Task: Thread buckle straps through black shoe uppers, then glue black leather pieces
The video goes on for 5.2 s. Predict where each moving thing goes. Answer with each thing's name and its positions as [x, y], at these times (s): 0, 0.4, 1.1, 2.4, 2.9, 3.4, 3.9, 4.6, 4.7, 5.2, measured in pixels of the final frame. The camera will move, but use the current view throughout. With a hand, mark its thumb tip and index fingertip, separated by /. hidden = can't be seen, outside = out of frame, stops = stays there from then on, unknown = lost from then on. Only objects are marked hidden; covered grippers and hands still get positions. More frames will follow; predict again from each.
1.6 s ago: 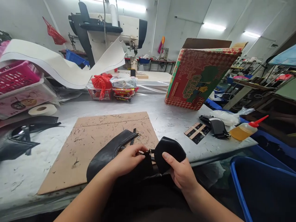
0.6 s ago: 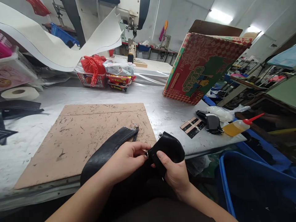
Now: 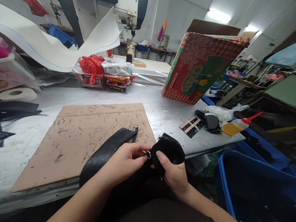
black leather shoe upper with buckle straps: [141, 166] [142, 165] [142, 164] [137, 157] [140, 158] [136, 155] [128, 133] [135, 147] [132, 149] [132, 154]
left hand: [151, 159]/[159, 156] [154, 164]/[156, 156] [151, 156]/[155, 159] [153, 144]/[151, 146] [156, 141]/[151, 143] [156, 144]/[156, 150] [123, 167]/[129, 167] [126, 170]/[131, 175] [123, 171]/[126, 179] [120, 179]/[120, 189]
right hand: [156, 150]/[155, 153] [156, 151]/[154, 152] [156, 151]/[154, 151] [156, 149]/[154, 140] [155, 153]/[155, 143] [152, 161]/[152, 169] [155, 144]/[145, 146] [141, 160]/[138, 162] [137, 162]/[132, 168] [134, 166]/[121, 169]

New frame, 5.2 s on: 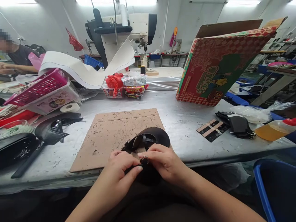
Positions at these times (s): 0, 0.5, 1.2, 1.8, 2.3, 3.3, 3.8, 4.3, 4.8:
left hand: [140, 166]/[140, 174] [142, 168]/[144, 173] [141, 166]/[145, 169] [139, 164]/[143, 156] [140, 163]/[144, 158] [142, 166]/[144, 161] [143, 166]/[146, 162] [142, 163]/[145, 164] [137, 157]/[139, 160]
right hand: [150, 158]/[140, 158] [149, 157]/[145, 169] [149, 161]/[150, 163] [144, 161]/[150, 164] [145, 162]/[149, 163] [154, 156]/[148, 160] [154, 156]/[149, 160] [154, 156]/[149, 160] [150, 159]/[148, 156]

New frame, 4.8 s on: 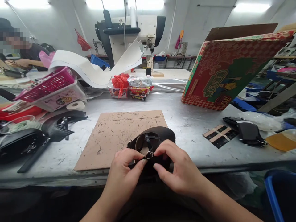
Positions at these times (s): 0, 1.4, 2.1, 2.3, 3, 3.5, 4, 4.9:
black leather shoe upper with buckle straps: [152, 147] [144, 152] [148, 149] [148, 146] [148, 146] [147, 145] [149, 145] [154, 150]
left hand: [144, 158]/[146, 162] [161, 176]/[157, 184] [159, 171]/[155, 179] [161, 170]/[156, 171] [162, 162]/[156, 169] [164, 161]/[161, 152] [164, 160]/[161, 153] [166, 167]/[156, 175]
right hand: [158, 162]/[156, 158] [168, 183]/[171, 184] [165, 169]/[169, 171] [166, 166]/[168, 168] [168, 158]/[169, 150] [169, 161]/[172, 159] [167, 158]/[175, 159] [166, 166]/[158, 160]

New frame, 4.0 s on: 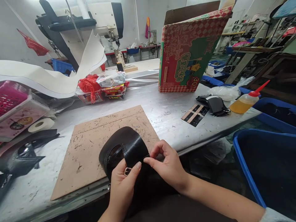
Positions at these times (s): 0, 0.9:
left hand: [142, 162]/[141, 154] [142, 170]/[135, 181]
right hand: [146, 157]/[154, 156] [142, 169]/[136, 163]

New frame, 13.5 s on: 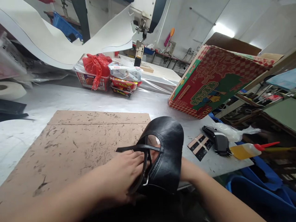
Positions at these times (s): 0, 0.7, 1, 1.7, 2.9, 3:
black leather shoe upper with buckle straps: [160, 154] [153, 157] [155, 143] [143, 167] [150, 171] [159, 171]
left hand: [140, 203]/[153, 165] [137, 185]/[153, 161] [159, 191]/[162, 170] [160, 209]/[158, 190] [164, 205]/[154, 202] [169, 210]/[159, 202]

